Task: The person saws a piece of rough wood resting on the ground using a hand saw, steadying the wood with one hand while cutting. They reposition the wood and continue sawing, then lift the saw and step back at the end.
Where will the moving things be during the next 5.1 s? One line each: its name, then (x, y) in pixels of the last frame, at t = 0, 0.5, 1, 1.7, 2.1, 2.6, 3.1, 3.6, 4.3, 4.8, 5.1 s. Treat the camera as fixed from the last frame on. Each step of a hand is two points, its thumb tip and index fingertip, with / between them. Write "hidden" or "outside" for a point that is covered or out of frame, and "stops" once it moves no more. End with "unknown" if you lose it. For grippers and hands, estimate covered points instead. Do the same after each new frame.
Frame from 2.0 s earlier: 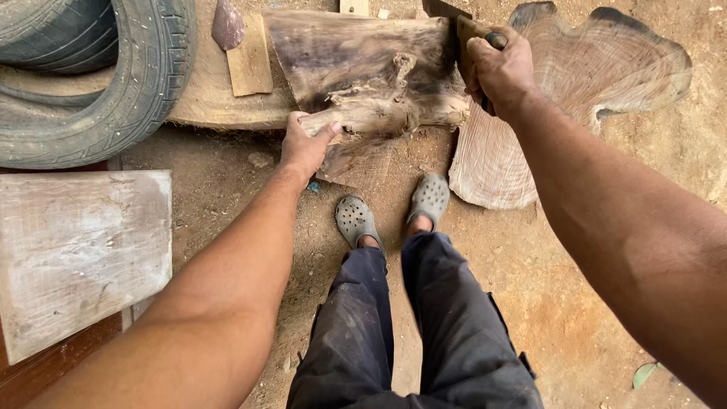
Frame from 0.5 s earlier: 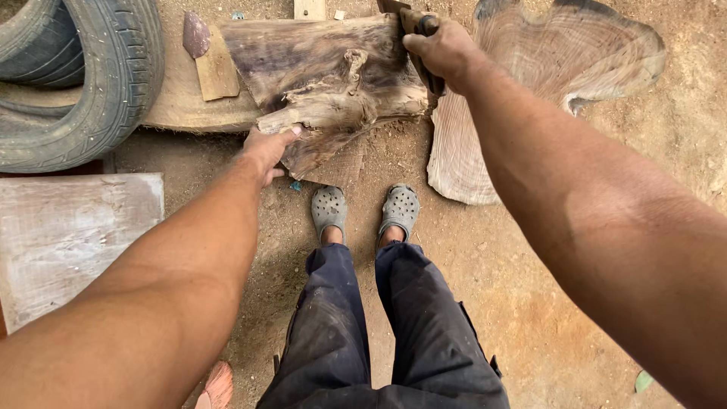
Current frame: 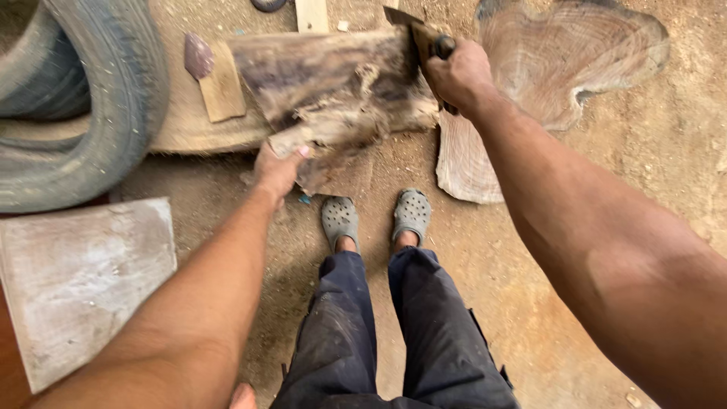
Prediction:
hand saw with wooden handle: (427, 43) (439, 48) (463, 60) (463, 60) (463, 60) (439, 42) (449, 33) (465, 33) outside outside (463, 28)
rough knotted log: (338, 100) (345, 98) (359, 99) (420, 62) stops
left hand: (307, 149)/(283, 139) (311, 146)/(288, 137) (314, 142)/(276, 133) outside/(390, 398) unknown
right hand: (436, 66)/(442, 55) (444, 64)/(457, 47) (470, 166)/(492, 153) (521, 368)/(536, 377) (466, 161)/(487, 145) (423, 54)/(432, 37) (443, 43)/(443, 40) (464, 48)/(464, 43) (421, 38)/(428, 36) (445, 18)/(441, 23) (472, 53)/(470, 51)

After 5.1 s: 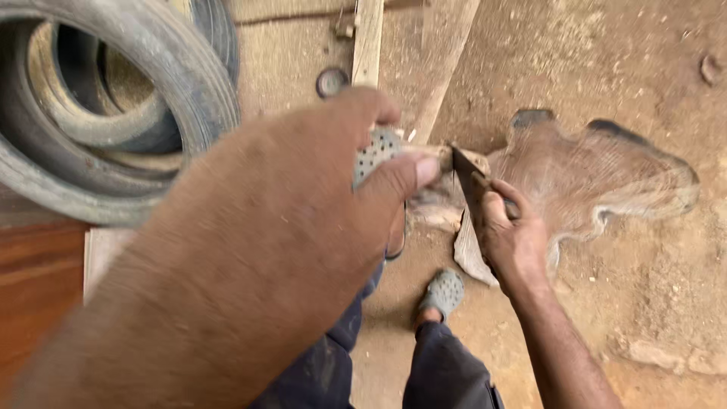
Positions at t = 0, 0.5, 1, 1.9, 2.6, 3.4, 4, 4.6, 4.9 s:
hand saw with wooden handle: (477, 187) (484, 204) (472, 179) (449, 141) (469, 172) (452, 147) (454, 143) (458, 141) (463, 160)
left hand: (436, 203)/(411, 159) (372, 261)/(398, 193) (427, 270)/(426, 200) (416, 240)/(408, 183) (453, 224)/(429, 161) (423, 221)/(400, 169) (427, 233)/(421, 175) (436, 218)/(392, 171) (433, 183)/(386, 152)
right hand: (489, 194)/(491, 184) (479, 213)/(482, 199) (476, 191)/(483, 181) (461, 138)/(467, 135) (478, 183)/(485, 173) (462, 173)/(472, 158) (461, 138)/(465, 139) (464, 146)/(471, 142) (472, 177)/(479, 169)

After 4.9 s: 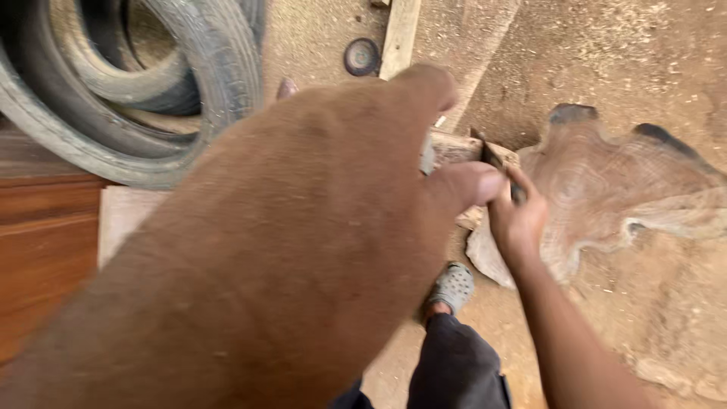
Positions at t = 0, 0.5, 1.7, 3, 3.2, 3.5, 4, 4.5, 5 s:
hand saw with wooden handle: (494, 161) (497, 163) (485, 135) (508, 202) (478, 132) (478, 134) (492, 141) (486, 136) (487, 136)
left hand: (481, 201)/(431, 158) (471, 198)/(423, 159) (438, 250)/(431, 176) (459, 257)/(455, 140) (587, 180)/(514, 113) (599, 236)/(516, 167) (468, 225)/(436, 166) (453, 209)/(423, 142) (416, 216)/(430, 149)
right hand: (499, 178)/(506, 170) (504, 175)/(510, 165) (484, 166)/(497, 145) (516, 223)/(524, 207) (489, 134)/(498, 129) (488, 130)/(488, 127) (514, 155)/(503, 147) (499, 141)/(505, 137) (499, 141)/(498, 145)

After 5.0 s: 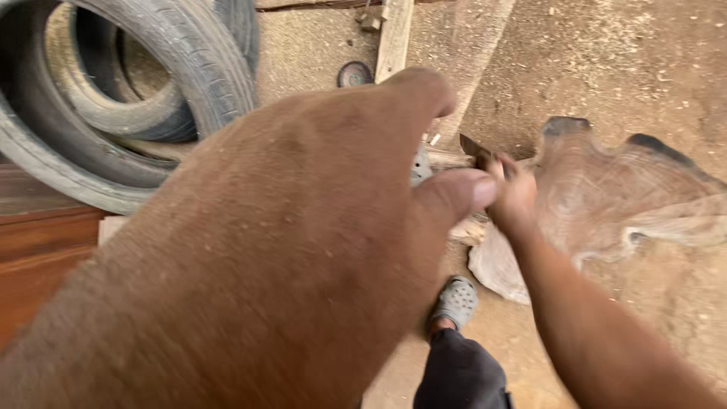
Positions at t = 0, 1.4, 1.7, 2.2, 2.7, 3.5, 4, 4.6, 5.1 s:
hand saw with wooden handle: (482, 155) (490, 171) (488, 173) (519, 243) (511, 240) (473, 149) (459, 150) (445, 148) (444, 144)
rough knotted log: (450, 162) (450, 162) (451, 206) (420, 194) (417, 191) (399, 178) (387, 176) (373, 174) (372, 172)
left hand: (421, 261)/(429, 194) (443, 256)/(421, 214) (436, 213)/(433, 151) (453, 208)/(450, 159) (450, 204)/(448, 163) (440, 187)/(443, 149) (433, 186)/(436, 145) (419, 192)/(424, 147) (417, 192)/(421, 138)
right hand: (493, 160)/(493, 162) (493, 180)/(500, 173) (490, 183)/(498, 176) (530, 266)/(532, 247) (516, 257)/(520, 241) (481, 163)/(483, 158) (470, 166)/(472, 160) (453, 156)/(461, 150) (452, 160)/(461, 153)

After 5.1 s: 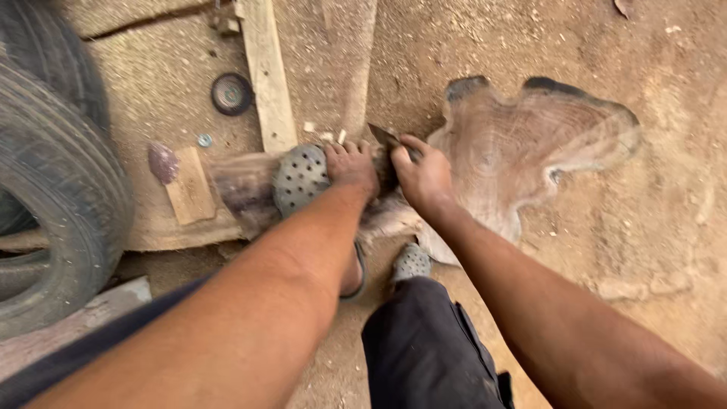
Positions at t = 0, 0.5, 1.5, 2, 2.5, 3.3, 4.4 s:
hand saw with wooden handle: (390, 142) (457, 224) (437, 201) (428, 196) (428, 196) (387, 121) (391, 133)
rough knotted log: (324, 193) (328, 194) (324, 190) (316, 187) (318, 187) (359, 179) (311, 186)
left hand: (375, 197)/(360, 139) (383, 199)/(364, 143) (382, 189)/(367, 146) (375, 185)/(362, 140) (371, 188)/(361, 143) (284, 64)/(265, 59) (231, 139)/(198, 151)
right hand: (403, 157)/(409, 146) (469, 232)/(461, 205) (457, 231)/(453, 208) (450, 234)/(448, 209) (445, 230)/(444, 200) (373, 123)/(377, 118) (400, 119)/(402, 114)

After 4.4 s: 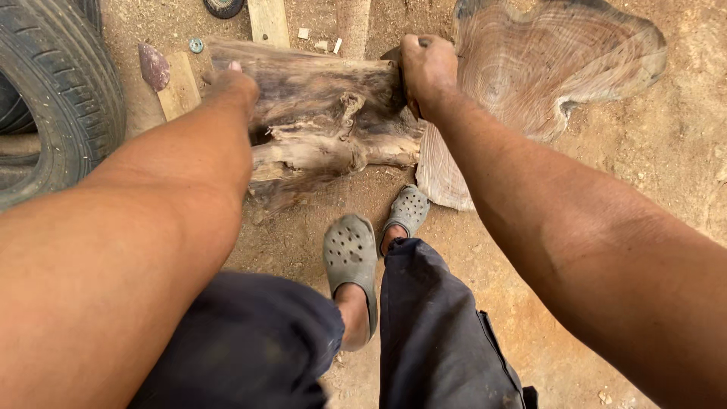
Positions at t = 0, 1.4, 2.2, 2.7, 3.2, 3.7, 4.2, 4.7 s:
hand saw with wooden handle: (398, 57) (404, 65) (411, 53) (408, 78) (404, 101) (401, 123) (383, 90) (383, 94)
rough knotted log: (312, 119) (319, 134) (299, 110) (292, 63) (303, 100) (300, 161) (294, 143) (298, 148)
left hand: (231, 60)/(199, 73) (243, 55)/(198, 59) (178, 30)/(183, 50) outside/(164, 8) (174, 13)/(179, 25) (196, 99)/(205, 103) (187, 86)/(182, 89) (284, 73)/(264, 43)
right hand: (408, 39)/(412, 37) (417, 63)/(426, 58) (419, 50)/(430, 40) unknown

